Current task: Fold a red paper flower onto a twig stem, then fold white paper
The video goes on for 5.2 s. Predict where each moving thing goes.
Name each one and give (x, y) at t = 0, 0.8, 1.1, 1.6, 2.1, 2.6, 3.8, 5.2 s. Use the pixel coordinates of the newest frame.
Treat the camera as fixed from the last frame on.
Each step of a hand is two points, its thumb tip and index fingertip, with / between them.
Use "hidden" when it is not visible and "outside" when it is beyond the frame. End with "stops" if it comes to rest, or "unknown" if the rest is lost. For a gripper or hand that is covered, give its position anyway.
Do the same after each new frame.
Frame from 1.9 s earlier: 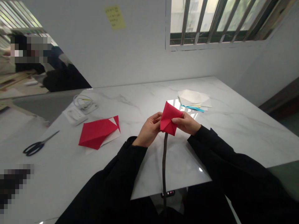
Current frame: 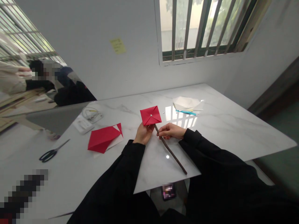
red folded paper flower: (151, 114) (157, 108) (160, 111) (160, 111) (163, 113) (165, 114) (168, 115) (147, 107)
brown twig: (168, 148) (161, 140) (147, 142) (146, 141) (147, 143) (149, 142) (150, 144) (164, 132)
small pushpin: (151, 114) (157, 107) (160, 110) (160, 111) (163, 113) (165, 114) (168, 114) hidden
right hand: (158, 135)/(157, 135) (165, 118)/(168, 123) (172, 115)/(169, 110) (173, 117)/(170, 116) (175, 116)/(172, 105) (178, 113)/(173, 104) (180, 109)/(179, 117) (156, 129)/(157, 133)

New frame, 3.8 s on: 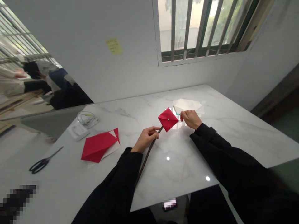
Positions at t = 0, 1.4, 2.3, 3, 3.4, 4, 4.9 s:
red folded paper flower: (168, 119) (147, 111) (145, 121) stops
brown twig: (149, 151) (164, 142) (167, 153) (169, 154) stops
small pushpin: (168, 119) hidden (146, 120) (147, 122) stops
left hand: (160, 135)/(162, 130) (150, 123)/(149, 121) (145, 121)/(145, 123) stops
right hand: (182, 112)/(180, 121) (156, 135)/(157, 139) (158, 141)/(159, 144) (161, 143)/(167, 145) (161, 143)/(166, 145) stops

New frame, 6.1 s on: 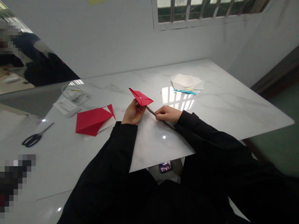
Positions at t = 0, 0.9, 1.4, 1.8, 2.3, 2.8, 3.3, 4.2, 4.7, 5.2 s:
red folded paper flower: (141, 98) (146, 98) (147, 99) (148, 100) (148, 99) (148, 96) (150, 97) (147, 97) (148, 98) (148, 99)
brown twig: (165, 123) (163, 122) (160, 120) (160, 127) stops
small pushpin: (141, 97) (145, 98) (147, 98) (148, 99) (148, 98) (149, 95) (150, 96) (147, 97) (149, 98) (149, 100)
left hand: (139, 96)/(139, 97) (142, 99)/(140, 99) (141, 100)/(138, 100) (140, 103)/(139, 102) (143, 103)/(141, 101) (142, 98)/(134, 94) (149, 100)/(147, 96) (146, 100)/(144, 94) (148, 99)/(146, 96) (149, 99)/(147, 98)
right hand: (157, 118)/(160, 121) (157, 118)/(161, 121) (150, 113)/(153, 110) (155, 96)/(156, 90) (158, 97)/(155, 93) (152, 95)/(154, 89) (153, 95)/(153, 94) (152, 96)/(152, 95) (151, 100)/(150, 100) (150, 102)/(151, 102)

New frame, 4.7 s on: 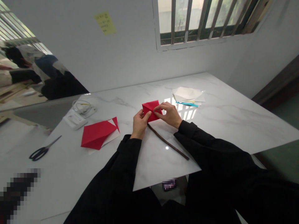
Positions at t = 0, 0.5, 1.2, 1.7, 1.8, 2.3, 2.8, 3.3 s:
red folded paper flower: (152, 111) (152, 112) (147, 111) (148, 110) (148, 110) (150, 111) (147, 112) (145, 104)
small pushpin: (153, 111) (154, 113) (159, 116) (168, 121) (169, 115) (170, 98) hidden hidden
left hand: (152, 112)/(150, 108) (153, 112)/(151, 111) (146, 112)/(144, 110) (147, 111)/(144, 108) (147, 111)/(143, 108) (148, 111)/(144, 108) (145, 109)/(143, 110) (144, 108)/(141, 108)
right hand: (155, 112)/(154, 112) (154, 114)/(155, 115) (160, 119)/(160, 119) (172, 122)/(170, 121) (173, 116)/(170, 115) (173, 99)/(171, 99) (169, 95)/(166, 93) (173, 103)/(169, 105)

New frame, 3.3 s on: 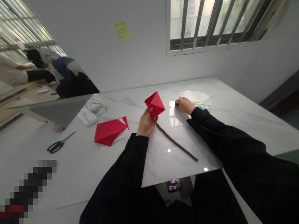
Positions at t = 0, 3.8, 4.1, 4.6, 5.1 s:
red folded paper flower: (155, 105) hidden (114, 129) stops
creased white paper sheet: (194, 96) (194, 96) (191, 95) (189, 98) (176, 93)
right hand: (179, 105)/(176, 107) (178, 102)/(177, 99) (190, 102)/(192, 97) (193, 97)/(192, 97) (186, 93)/(185, 94)

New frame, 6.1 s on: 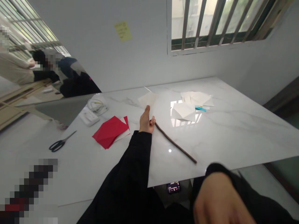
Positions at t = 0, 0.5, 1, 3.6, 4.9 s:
creased white paper sheet: (147, 99) (147, 100) (154, 98) (168, 114) (167, 123)

